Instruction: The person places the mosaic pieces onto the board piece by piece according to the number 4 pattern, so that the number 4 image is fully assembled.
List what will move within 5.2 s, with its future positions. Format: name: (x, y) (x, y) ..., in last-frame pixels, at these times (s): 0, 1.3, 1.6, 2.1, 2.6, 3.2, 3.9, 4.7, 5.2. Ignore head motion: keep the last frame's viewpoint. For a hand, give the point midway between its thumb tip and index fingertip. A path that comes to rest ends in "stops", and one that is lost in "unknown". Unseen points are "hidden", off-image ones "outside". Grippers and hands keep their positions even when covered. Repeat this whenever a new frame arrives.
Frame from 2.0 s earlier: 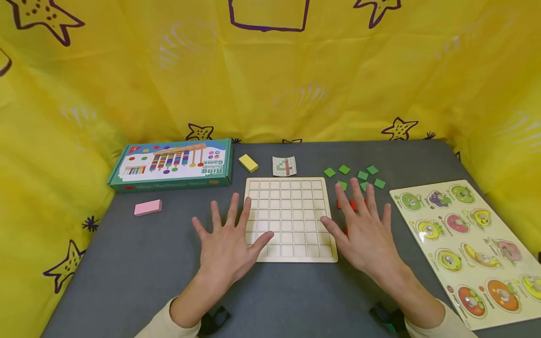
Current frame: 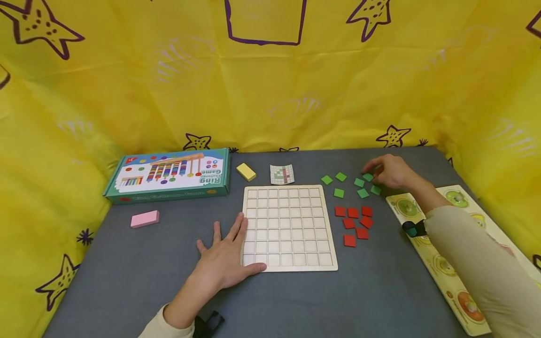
green square mosaic tile: (368, 177) (357, 177) (346, 178) (323, 183) (303, 189) (293, 191) stops
right hand: (367, 178) (355, 177) (344, 178) (321, 184) (301, 190) (293, 193) (292, 194) (297, 192) (318, 185)

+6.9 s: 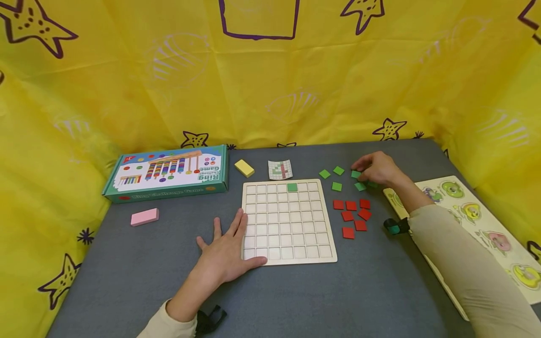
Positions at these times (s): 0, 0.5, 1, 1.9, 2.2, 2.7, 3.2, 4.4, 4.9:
green square mosaic tile: (356, 174) (355, 173) (349, 174) (323, 179) (315, 182) (299, 188) (286, 193) (282, 196) (282, 196)
right hand: (355, 174) (353, 174) (349, 173) (323, 180) (313, 183) (298, 192) (285, 196) (280, 198) (279, 198)

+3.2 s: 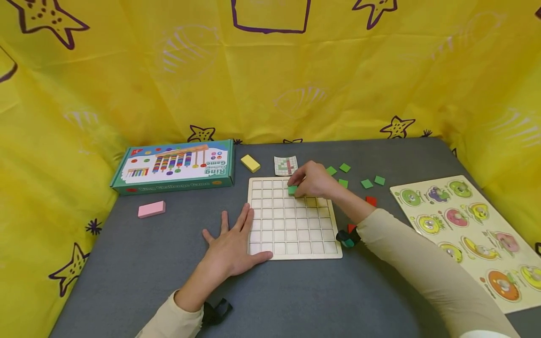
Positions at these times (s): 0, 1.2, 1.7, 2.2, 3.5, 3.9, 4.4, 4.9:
right hand: (291, 192) (286, 194) (285, 194) (289, 189) (342, 175) (358, 178) (364, 183) (365, 184)

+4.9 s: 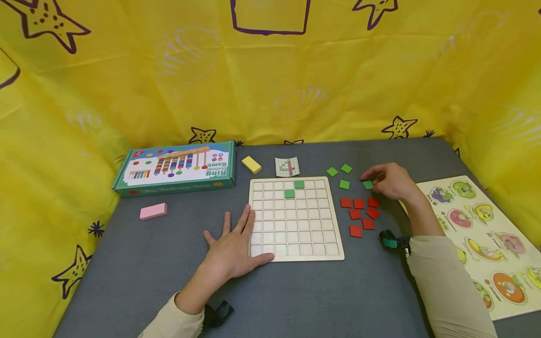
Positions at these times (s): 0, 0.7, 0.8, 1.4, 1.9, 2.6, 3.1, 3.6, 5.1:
light green square mosaic tile: (345, 184) (345, 184) (345, 184) (343, 185) (338, 185) (319, 190) (300, 196) (287, 200) (280, 204)
right hand: (367, 185) (351, 184) (348, 185) (344, 187) (338, 185) (317, 191) (299, 199) (285, 204) (300, 195)

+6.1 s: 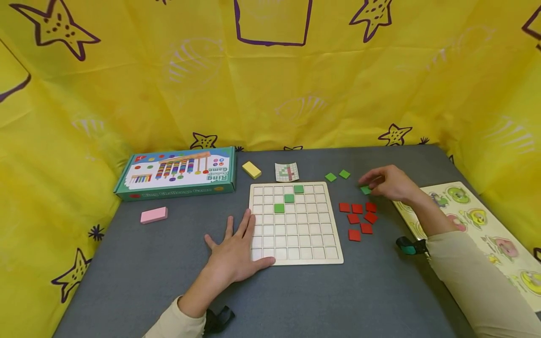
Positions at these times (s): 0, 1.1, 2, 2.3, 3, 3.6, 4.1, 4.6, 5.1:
light green square mosaic tile: (345, 174) (345, 174) (345, 174) (345, 174) (345, 176) (341, 181) (328, 189) (300, 202) (278, 213)
right hand: (364, 189) (363, 191) (357, 191) (346, 181) (344, 176) (341, 180) (327, 189) (298, 205) (276, 217)

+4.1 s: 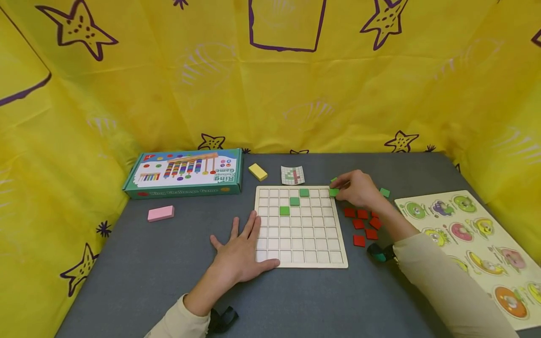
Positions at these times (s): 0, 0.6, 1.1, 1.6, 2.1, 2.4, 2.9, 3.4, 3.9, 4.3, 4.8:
light green square mosaic tile: (334, 192) (306, 205) (283, 215) (275, 220) stops
right hand: (333, 193) (304, 208) (282, 219) (273, 223) (273, 225) (274, 224) (313, 211) (358, 197) (366, 198) (366, 198) (358, 197)

